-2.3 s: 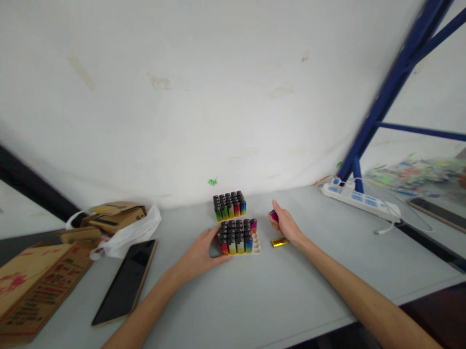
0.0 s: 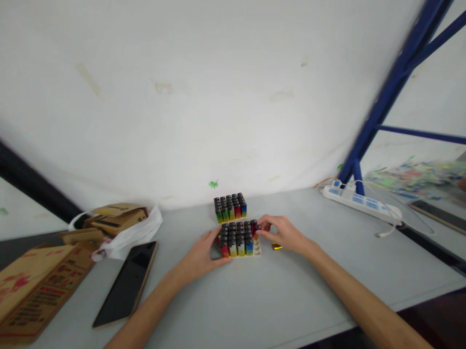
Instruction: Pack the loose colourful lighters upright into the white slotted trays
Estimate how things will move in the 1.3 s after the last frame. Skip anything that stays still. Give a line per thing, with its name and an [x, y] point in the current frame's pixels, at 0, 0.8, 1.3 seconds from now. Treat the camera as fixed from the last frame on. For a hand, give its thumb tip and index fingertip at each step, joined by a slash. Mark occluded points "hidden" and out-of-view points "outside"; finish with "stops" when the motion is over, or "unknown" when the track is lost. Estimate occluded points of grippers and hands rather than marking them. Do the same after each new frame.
gold lighter: [278, 246] [276, 221] [274, 218]
right hand: [255, 232]/[257, 231] [271, 226]/[271, 224] [265, 216]/[268, 214]

